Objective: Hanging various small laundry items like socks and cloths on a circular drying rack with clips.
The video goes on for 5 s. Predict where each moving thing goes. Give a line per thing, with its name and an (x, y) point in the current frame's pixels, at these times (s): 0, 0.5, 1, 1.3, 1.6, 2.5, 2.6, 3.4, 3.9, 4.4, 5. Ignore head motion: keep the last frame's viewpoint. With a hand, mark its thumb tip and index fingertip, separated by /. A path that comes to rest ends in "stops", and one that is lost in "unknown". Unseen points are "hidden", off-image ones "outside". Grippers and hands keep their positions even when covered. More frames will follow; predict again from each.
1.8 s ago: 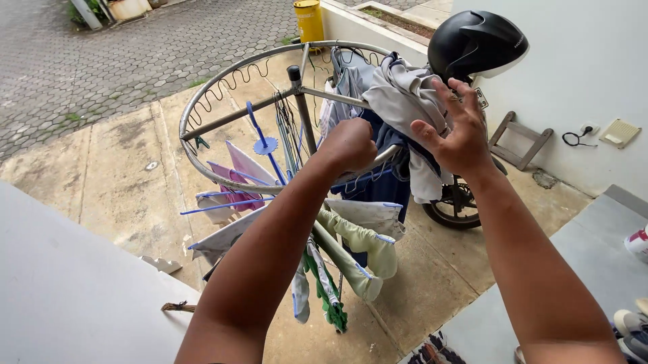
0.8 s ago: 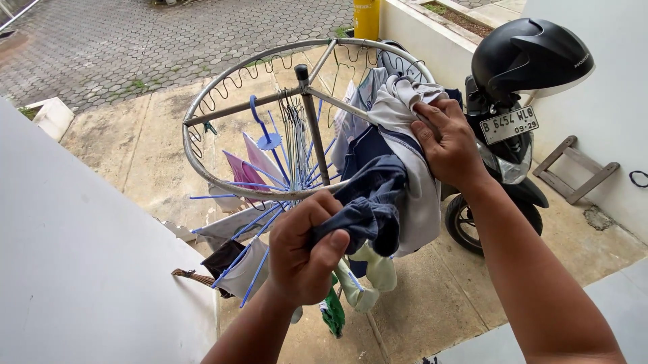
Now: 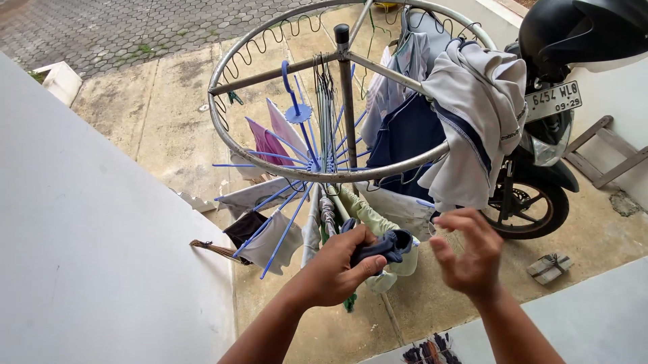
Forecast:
dark blue underwear: (385, 246) (369, 296) (284, 299) (214, 310) (143, 303) (146, 354) (156, 362) (178, 319) (187, 310) (184, 318) outside
left hand: (383, 260)/(369, 258) (355, 272)/(356, 264) (278, 290)/(287, 284) (218, 286)/(218, 277) (137, 294)/(135, 286) (104, 329)/(128, 319) (109, 330)/(128, 325) (181, 331)/(186, 339) (183, 300)/(182, 303) (186, 302)/(185, 313) (201, 353)/(209, 357)
right hand: (433, 237)/(437, 225) (377, 273)/(379, 259) (310, 279)/(308, 296) (252, 276)/(253, 281) (193, 298)/(198, 302) (203, 333)/(209, 336) (194, 329)/(195, 335) (182, 299)/(181, 293) (227, 292)/(226, 304) (211, 299)/(211, 302) (241, 331)/(241, 337)

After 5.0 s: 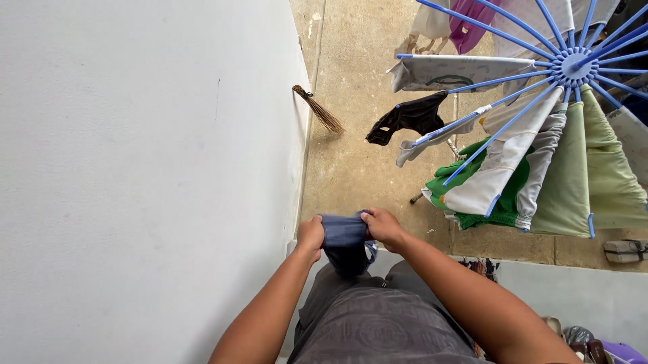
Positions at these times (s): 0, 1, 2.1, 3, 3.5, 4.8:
dark blue underwear: (346, 241) (418, 193) (442, 176) (453, 191) stops
grey and navy collared shirt: outside outside outside outside outside (619, 305)
left hand: (320, 218)/(319, 221) (393, 188)/(392, 193) (410, 181)/(408, 186) outside outside outside
right hand: (362, 215)/(358, 219) (441, 158)/(439, 165) (474, 151)/(481, 144) outside outside outside/(629, 335)

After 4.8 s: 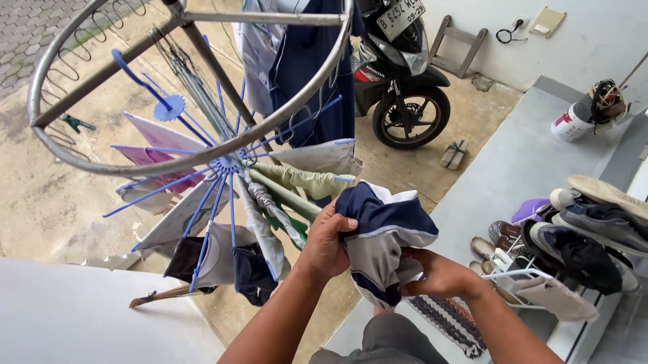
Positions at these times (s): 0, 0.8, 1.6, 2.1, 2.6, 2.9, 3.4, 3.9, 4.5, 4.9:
grey and navy collared shirt: (383, 241) (327, 340) (417, 299) (422, 286) (377, 333) (370, 344) (337, 338) (333, 322) (347, 315) (372, 301)
left hand: (358, 224)/(361, 204) (305, 320)/(287, 280) (385, 286)/(376, 300) (423, 314)/(421, 305) (412, 334)/(408, 336) (393, 363)/(390, 358) outside/(359, 360) (324, 346)/(326, 343) (356, 328)/(359, 331) (385, 323)/(383, 318)
right hand: (401, 289)/(386, 261) (350, 341)/(355, 341) (447, 288)/(443, 281) (465, 275)/(468, 266) (412, 321)/(412, 340) (384, 332)/(389, 338) (356, 333)/(358, 333) (355, 324)/(354, 323) (359, 331)/(359, 328) (386, 320)/(386, 313)

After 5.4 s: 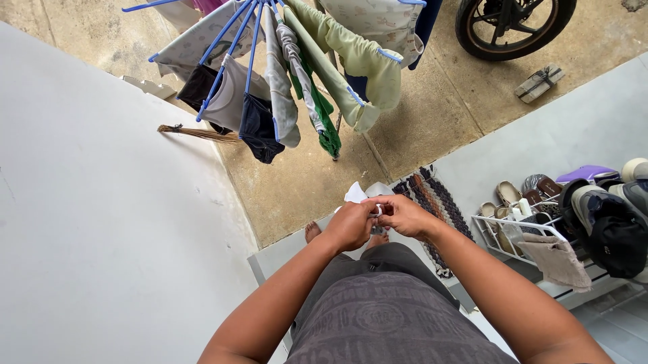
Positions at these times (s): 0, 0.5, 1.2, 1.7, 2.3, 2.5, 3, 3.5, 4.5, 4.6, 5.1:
grey and navy collared shirt: (367, 200) (336, 193) (321, 184) (320, 193) (345, 181) (359, 177) (370, 190) (362, 196) (314, 198) (311, 198) (301, 189)
left hand: (372, 221)/(373, 218) (339, 209)/(340, 201) (319, 201)/(321, 201) (327, 202)/(329, 204) (354, 192)/(360, 196) (364, 187)/(369, 190) (370, 192)/(380, 192) (374, 196)/(375, 190) (333, 192)/(336, 192) (332, 193)/(333, 192) (316, 190)/(319, 189)
right hand: (370, 223)/(361, 203) (343, 205)/(348, 202) (353, 188)/(359, 184) (339, 197)/(342, 195) (366, 197)/(365, 195) (377, 193)/(374, 193) (383, 194)/(385, 192) (376, 200)/(379, 195) (331, 196)/(333, 196) (334, 199)/(334, 199) (326, 197)/(328, 198)

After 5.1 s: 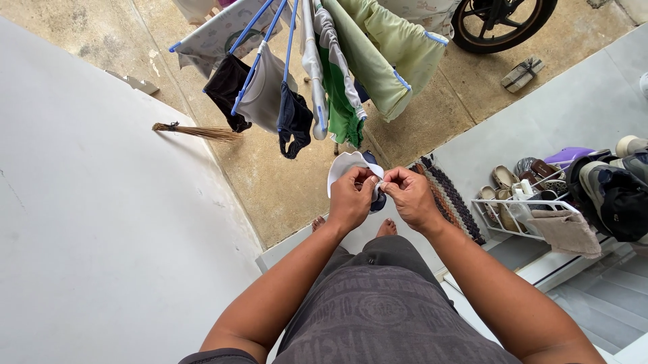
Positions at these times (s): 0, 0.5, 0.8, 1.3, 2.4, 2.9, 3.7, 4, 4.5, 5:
grey and navy collared shirt: (354, 177) (347, 171) (343, 176) (345, 183) (340, 191) (359, 187) (320, 204) (323, 181) (352, 145) (363, 148)
left hand: (373, 176)/(374, 175) (366, 175)/(371, 175) (365, 176)/(365, 171) (332, 183)/(331, 195) (300, 183)/(302, 179) (325, 200)/(330, 197) (303, 195)/(310, 189) (301, 178)/(306, 172) (322, 152)/(326, 146) (334, 148)/(336, 144)
right hand: (381, 184)/(383, 184) (374, 181)/(378, 183) (368, 184)/(374, 183) (369, 187)/(368, 165) (370, 171)/(372, 163) (385, 171)/(386, 166) outside outside outside outside

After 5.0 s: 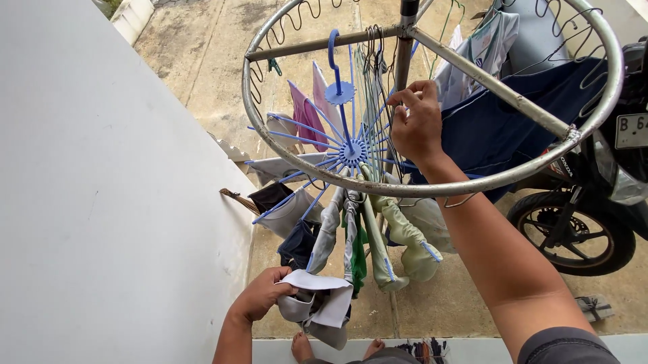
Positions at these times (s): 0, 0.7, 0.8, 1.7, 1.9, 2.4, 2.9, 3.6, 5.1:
grey and navy collared shirt: (318, 303) (322, 293) (324, 293) (324, 297) (324, 297) (325, 297) (320, 298) (298, 313) (245, 298)
thin pale wire hanger: hidden hidden hidden hidden (380, 99) (388, 106) (425, 158) (436, 302) (256, 309)
left hand: (294, 290)/(298, 288) (300, 286)/(305, 284) (301, 284)/(305, 282) (304, 289)/(307, 286) (303, 288)/(307, 286) (304, 288)/(308, 285) (302, 291)/(308, 286) (284, 302)/(284, 297) (238, 277)/(241, 282)
right hand: (399, 107)/(390, 104) (368, 123)/(382, 104) (369, 123)/(380, 105) (373, 115)/(370, 102) (380, 109)/(376, 99) (390, 109)/(386, 98) (421, 187)/(422, 151) (426, 314)/(433, 291) (269, 296)/(264, 304)

